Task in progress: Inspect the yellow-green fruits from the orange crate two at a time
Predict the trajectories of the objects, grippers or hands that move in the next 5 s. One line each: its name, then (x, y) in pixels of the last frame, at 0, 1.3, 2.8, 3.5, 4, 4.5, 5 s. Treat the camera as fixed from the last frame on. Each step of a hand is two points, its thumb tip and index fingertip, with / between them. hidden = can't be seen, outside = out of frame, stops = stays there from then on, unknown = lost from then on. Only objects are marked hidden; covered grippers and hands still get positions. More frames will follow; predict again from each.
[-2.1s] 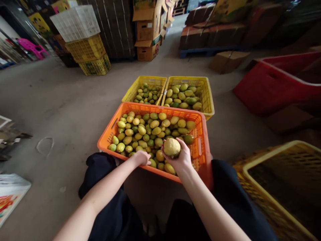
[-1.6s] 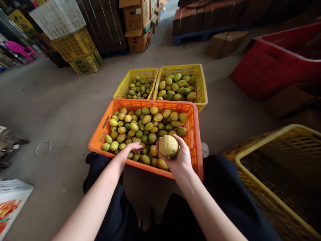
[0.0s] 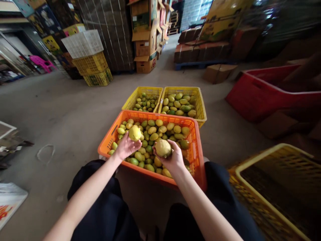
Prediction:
large bumpy pale yellow fruit: (163, 148) (150, 138) (151, 138) (148, 144) (150, 140) (153, 141) (153, 144)
pointed yellow-green fruit: (134, 133) (134, 138) (136, 138) (136, 143) (136, 138) (138, 141) (137, 142)
left hand: (129, 130)/(138, 134) (136, 147)/(133, 133) (139, 145)/(135, 132) (132, 133)/(140, 137) (132, 135)/(137, 133) (130, 137)/(141, 134) (128, 138)/(141, 134)
right hand: (166, 140)/(162, 140) (153, 140)/(151, 134) (156, 134)/(148, 139) (151, 137)/(148, 157) (152, 135)/(147, 150) (159, 137)/(150, 147) (160, 141)/(148, 148)

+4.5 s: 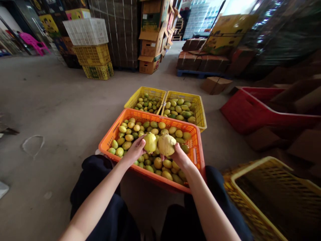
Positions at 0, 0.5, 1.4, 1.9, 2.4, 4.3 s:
large bumpy pale yellow fruit: (167, 145) (166, 147) (162, 146) (160, 146) (160, 145) (177, 164)
pointed yellow-green fruit: (150, 143) (149, 144) (150, 142) (145, 144) (141, 143) hidden
left hand: (144, 139)/(151, 135) (142, 139)/(152, 135) (145, 141)/(153, 134) (141, 144)/(142, 138) (136, 140)/(141, 138) (145, 166)/(143, 170)

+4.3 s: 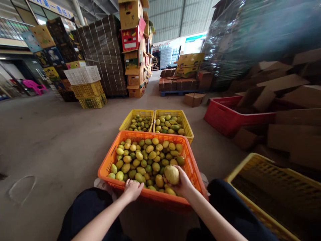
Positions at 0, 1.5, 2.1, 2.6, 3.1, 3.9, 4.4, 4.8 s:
large bumpy pale yellow fruit: (172, 175) hidden (186, 187) stops
small smooth yellow fruit: hidden hidden (170, 148) (188, 152) (188, 152) (164, 159) (158, 159) (157, 160)
large green fruit: hidden hidden hidden hidden hidden (144, 157) (143, 165) (138, 161)
left hand: (145, 185)/(145, 191) (144, 184)/(142, 188) (151, 185)/(148, 187) (161, 164)/(160, 168) (164, 165)/(162, 168) (137, 150)/(151, 154) (139, 155)/(146, 155) (134, 154)/(141, 151)
right hand: (172, 164)/(169, 169) (177, 184)/(170, 178) (169, 152)/(167, 142) (185, 145)/(182, 144) (184, 146)/(181, 145) (162, 150)/(159, 151) (157, 149)/(153, 152) (156, 152)/(153, 153)

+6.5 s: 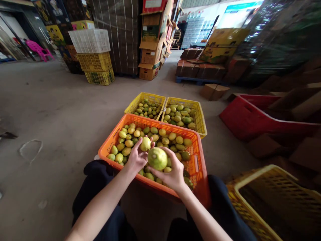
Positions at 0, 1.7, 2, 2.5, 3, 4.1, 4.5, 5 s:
small smooth yellow fruit: (145, 144) hidden (147, 144) (148, 146) (150, 146) stops
large green fruit: (157, 159) (164, 151) (164, 146) (162, 146) (166, 146) stops
right hand: (150, 166)/(159, 147) (163, 146)/(161, 147) (159, 150)/(166, 141) (156, 153)/(164, 139) (162, 152)/(167, 141) (173, 147)/(168, 145) (169, 147)/(169, 145) (167, 147)/(166, 143)

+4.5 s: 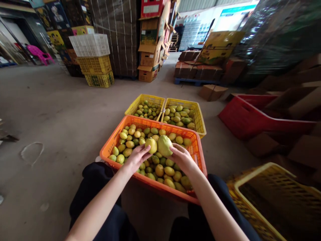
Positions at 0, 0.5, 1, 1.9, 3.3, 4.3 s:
small smooth yellow fruit: (151, 146) (152, 144) (151, 143) (149, 141) (147, 145) (147, 152)
large green fruit: (165, 146) (166, 146) (165, 145) (163, 146) (160, 149) (162, 153)
left hand: (150, 146)/(152, 144) (148, 144)/(148, 144) (149, 145)/(151, 143) (143, 143)/(145, 138) (144, 142)/(145, 143) (153, 150)/(151, 148)
right hand: (169, 146)/(168, 145) (167, 146)/(165, 143) (168, 146)/(165, 144) (171, 148)/(167, 142) (165, 147)/(162, 146) (162, 146)/(157, 144)

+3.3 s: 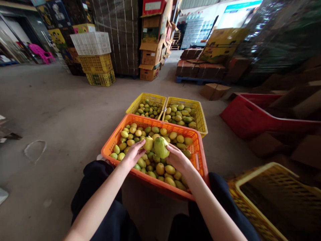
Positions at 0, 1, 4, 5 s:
small smooth yellow fruit: (148, 143) (149, 150) hidden hidden
left hand: (146, 140)/(147, 141) (154, 149)/(153, 147) (138, 163)/(137, 158) (134, 147)/(132, 139)
right hand: (166, 146)/(163, 144) (163, 144)/(158, 143) (186, 148)/(183, 144) (207, 146)/(209, 143)

